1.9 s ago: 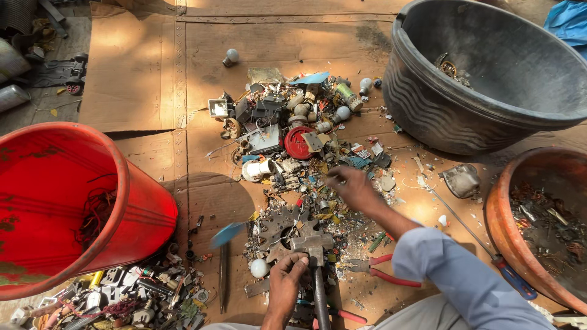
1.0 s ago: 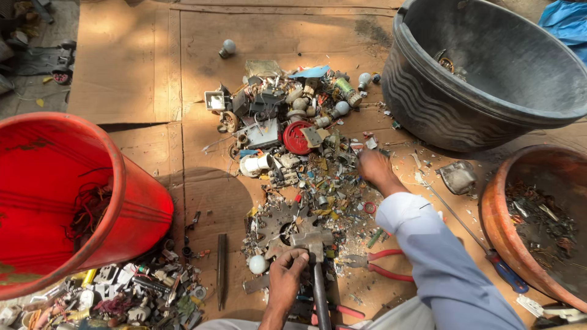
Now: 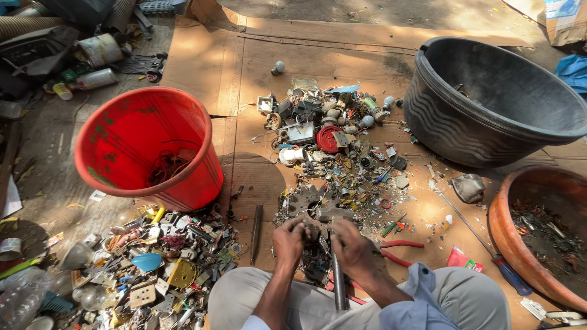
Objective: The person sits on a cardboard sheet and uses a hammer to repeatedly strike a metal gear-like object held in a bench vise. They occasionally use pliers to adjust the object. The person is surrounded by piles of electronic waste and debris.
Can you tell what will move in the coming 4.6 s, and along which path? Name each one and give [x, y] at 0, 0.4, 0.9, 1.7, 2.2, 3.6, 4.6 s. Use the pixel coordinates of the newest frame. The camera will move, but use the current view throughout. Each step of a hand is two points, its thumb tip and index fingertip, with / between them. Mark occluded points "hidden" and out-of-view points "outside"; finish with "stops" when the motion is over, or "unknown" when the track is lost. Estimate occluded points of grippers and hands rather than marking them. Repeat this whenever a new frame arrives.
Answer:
metal hammer: [337, 252] [339, 250] [335, 232] [330, 226] [330, 232] [331, 238] [327, 229]
small dark electrical part: [310, 229] [301, 223] [298, 222] stops
right hand: [334, 238]/[334, 226] [335, 238]/[331, 248] [329, 238]/[337, 222] [324, 233]/[334, 215] [325, 241]/[335, 221] [326, 245]/[335, 226] [323, 236]/[331, 216]

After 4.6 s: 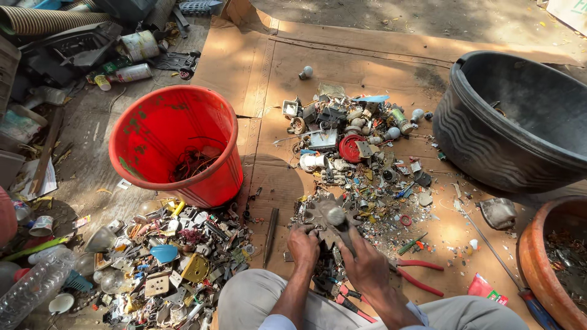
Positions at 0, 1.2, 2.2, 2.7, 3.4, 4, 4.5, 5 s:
metal hammer: [346, 237] [358, 252] stops
small dark electrical part: [313, 230] [318, 230] [329, 241] [310, 230] [306, 242] [315, 240] [332, 246] [334, 249]
left hand: [312, 231]/[311, 226] [319, 229]/[318, 222] [334, 242]/[336, 242] [301, 229]/[304, 224] [301, 227]/[304, 231] [309, 229]/[311, 234] [333, 244]/[332, 251] [332, 241]/[332, 251]
right hand: [342, 245]/[351, 225] [349, 250]/[354, 253] [360, 269]/[357, 277] [346, 258]/[342, 253] [313, 260]/[314, 260] [336, 259]/[336, 259] [341, 250]/[338, 246] [339, 250]/[334, 248]

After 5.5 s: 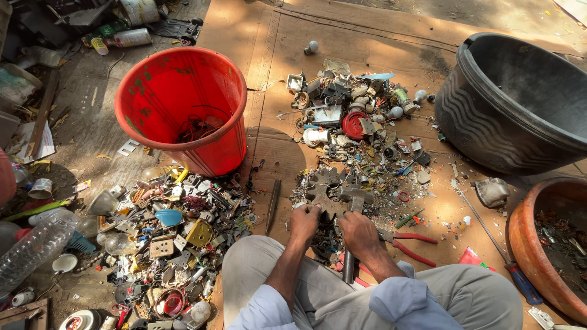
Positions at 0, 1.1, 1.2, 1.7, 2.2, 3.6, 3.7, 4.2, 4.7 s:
metal hammer: [354, 225] [354, 225] [354, 225] [354, 225] [354, 225] [354, 225] [354, 225] [352, 223] [360, 210]
small dark electrical part: [328, 215] [330, 226] [335, 217] [324, 213] [300, 200] hidden hidden hidden hidden
silver bulb cap: hidden hidden hidden hidden hidden [358, 181] [352, 200] [327, 199] [327, 196]
left hand: [318, 207]/[318, 211] [327, 214]/[328, 219] [329, 209]/[332, 217] [317, 197]/[329, 202] [285, 188]/[299, 192] [346, 201]/[339, 181] [347, 208]/[346, 190] [328, 206]/[318, 194] [331, 202]/[321, 197]
right hand: [343, 224]/[342, 225] [345, 228]/[339, 219] [344, 219]/[344, 216] [349, 217]/[342, 213] [405, 207]/[402, 203] [358, 184]/[363, 179] [345, 206]/[349, 201] [345, 218]/[347, 223] [352, 209]/[352, 214]

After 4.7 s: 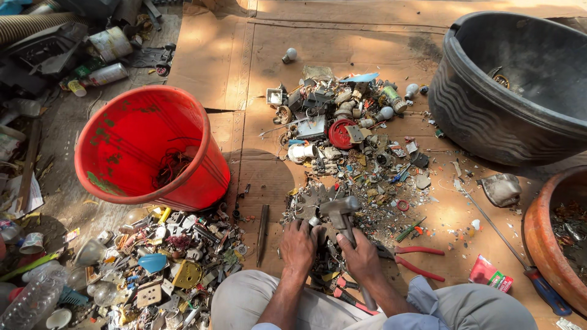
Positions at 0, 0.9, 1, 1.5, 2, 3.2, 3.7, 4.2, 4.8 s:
metal hammer: [349, 236] [343, 238] [341, 236] [344, 235] [334, 238] [342, 233] [343, 234] [343, 240] [333, 247]
silver bulb cap: [314, 222] [311, 222] [310, 223] [311, 223] [307, 225] [309, 224] [311, 224] [305, 221] [340, 233]
left hand: [319, 229]/[308, 224] [316, 229]/[307, 221] [312, 229]/[304, 217] [312, 235]/[303, 219] [310, 234]/[299, 223] [310, 230]/[302, 219] [314, 232]/[303, 220] [314, 225]/[303, 218] [333, 235]/[330, 246]
right hand: [340, 236]/[341, 241] [333, 241]/[341, 236] [335, 241]/[342, 230] [335, 239]/[341, 232] [333, 244]/[343, 230] [336, 238]/[338, 238] [336, 240]/[340, 237] [337, 239]/[337, 246] [343, 238]/[341, 227]

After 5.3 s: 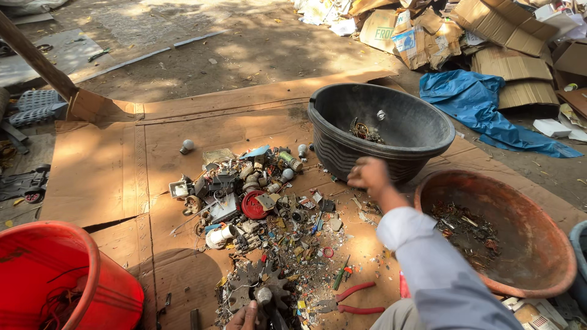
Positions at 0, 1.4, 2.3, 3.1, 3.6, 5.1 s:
metal hammer: [273, 316] [274, 329] [284, 311] [281, 309] [281, 315] [290, 310]
old wristwatch: hidden [253, 285] [240, 299] [247, 302] [244, 305] [264, 306]
left hand: [253, 300]/[260, 306] [254, 309]/[241, 295] [242, 323]/[244, 313] [245, 323]/[250, 312] [244, 325]/[248, 315] outside/[251, 311]
right hand: [360, 170]/[357, 159] [277, 288]/[265, 281] [280, 319]/[289, 326] [274, 324]/[287, 312] [270, 325]/[282, 314] [274, 311]/[267, 300]

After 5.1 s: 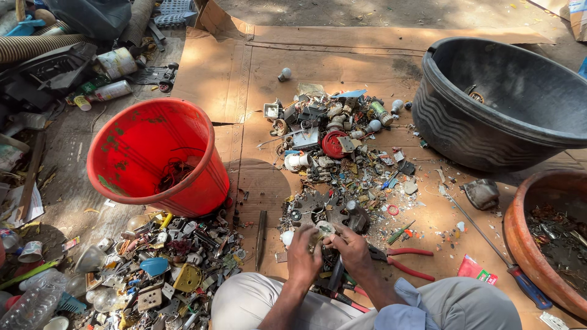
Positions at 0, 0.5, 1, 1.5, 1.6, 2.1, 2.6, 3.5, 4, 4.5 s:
old wristwatch: [325, 230] [323, 241] [321, 241] [320, 232] [323, 230] [329, 224] [161, 300] stops
small round watch dial: hidden hidden hidden [285, 236] hidden hidden hidden hidden [262, 225] [324, 236]
left hand: [319, 245]/[315, 227] [318, 239]/[313, 228] [312, 237]/[310, 219] [290, 235]/[275, 216] [279, 233]/[266, 221] [293, 256]/[290, 248] [265, 239]/[266, 235] [231, 195]/[233, 206] [254, 223]/[264, 232] [273, 244]/[280, 241]
right hand: [333, 237]/[329, 226] [330, 239]/[321, 234] [325, 241]/[318, 231] [331, 234]/[323, 228] [333, 233]/[326, 227] [331, 225]/[327, 219] [288, 192]/[289, 187] [303, 224]/[302, 215] [317, 234]/[312, 236] [330, 240]/[327, 241]

